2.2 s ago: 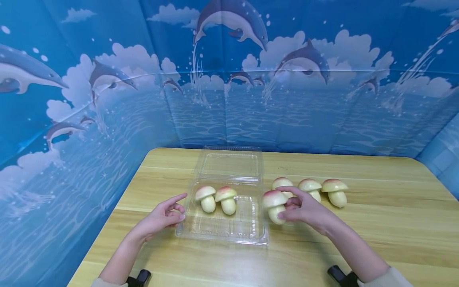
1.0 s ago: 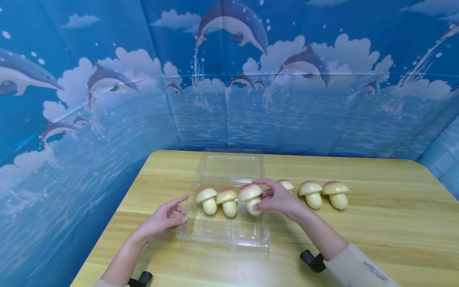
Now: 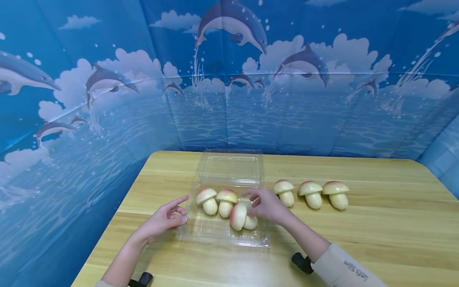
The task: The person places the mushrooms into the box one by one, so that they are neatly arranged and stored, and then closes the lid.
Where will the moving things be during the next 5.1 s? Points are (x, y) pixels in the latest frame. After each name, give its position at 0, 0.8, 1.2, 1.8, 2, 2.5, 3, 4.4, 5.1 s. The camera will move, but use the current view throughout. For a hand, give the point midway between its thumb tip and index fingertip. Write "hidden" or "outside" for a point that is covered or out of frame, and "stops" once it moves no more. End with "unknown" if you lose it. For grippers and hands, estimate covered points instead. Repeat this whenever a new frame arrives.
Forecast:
cream toy mushroom with pink-tipped cap: (242, 218) (241, 218) (244, 214) (245, 210) (246, 208) (247, 204) stops
right hand: (252, 205) (246, 218) (248, 212) (249, 207) (250, 205) (251, 201) (251, 199) (289, 190) (317, 189)

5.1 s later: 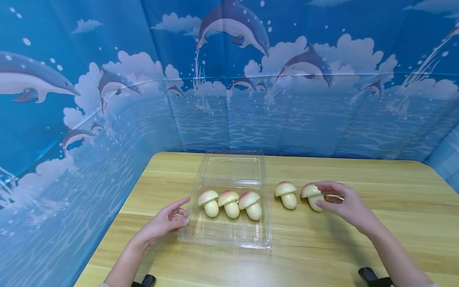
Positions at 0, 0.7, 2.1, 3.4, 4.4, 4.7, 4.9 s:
cream toy mushroom with pink-tipped cap: (341, 196) (341, 196) (341, 196) (342, 197) (342, 200) (335, 200) (331, 201)
right hand: (321, 192) (346, 196) (353, 196) (353, 195) (356, 197) (350, 198) (345, 200)

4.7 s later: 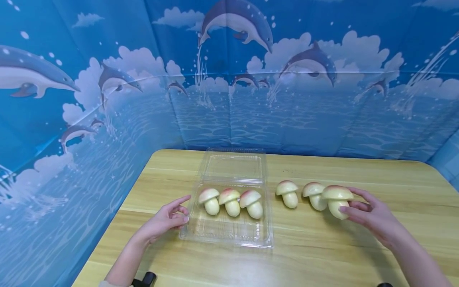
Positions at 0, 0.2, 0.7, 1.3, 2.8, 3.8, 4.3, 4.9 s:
cream toy mushroom with pink-tipped cap: (338, 200) (333, 201) (322, 203) (301, 206) (250, 213) (221, 221) (212, 222) (206, 222)
right hand: (352, 198) (347, 200) (334, 200) (312, 202) (261, 209) (229, 217) (221, 219) (214, 221)

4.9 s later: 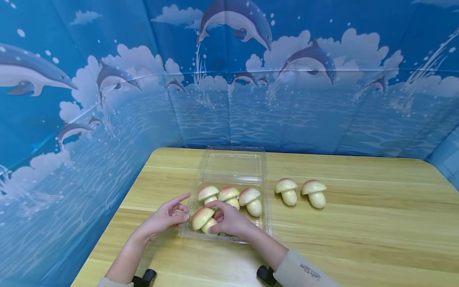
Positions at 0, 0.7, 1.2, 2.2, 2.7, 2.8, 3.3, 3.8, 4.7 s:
right hand: (213, 219) (213, 219) (218, 216) (242, 207) (262, 202) (265, 201) (282, 199) (298, 200) (321, 198)

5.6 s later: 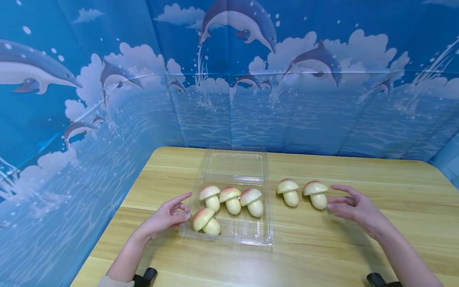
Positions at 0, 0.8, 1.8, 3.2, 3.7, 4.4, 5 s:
cream toy mushroom with pink-tipped cap: (316, 194) (316, 194) (317, 194) (314, 198) (299, 200) (264, 207) (237, 209)
right hand: (336, 194) (330, 194) (327, 192) (324, 194) (310, 197) (275, 204) (246, 207)

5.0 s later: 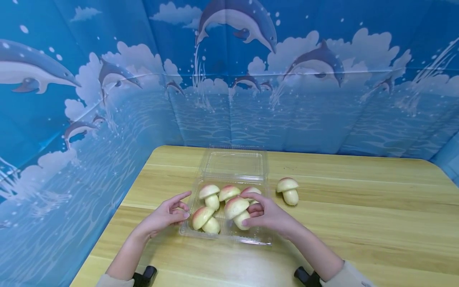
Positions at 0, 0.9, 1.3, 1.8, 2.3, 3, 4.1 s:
cream toy mushroom with pink-tipped cap: (239, 213) (231, 217) (232, 218) stops
right hand: (248, 209) (239, 215) (239, 216) (239, 217) (238, 217) (240, 218) (249, 211)

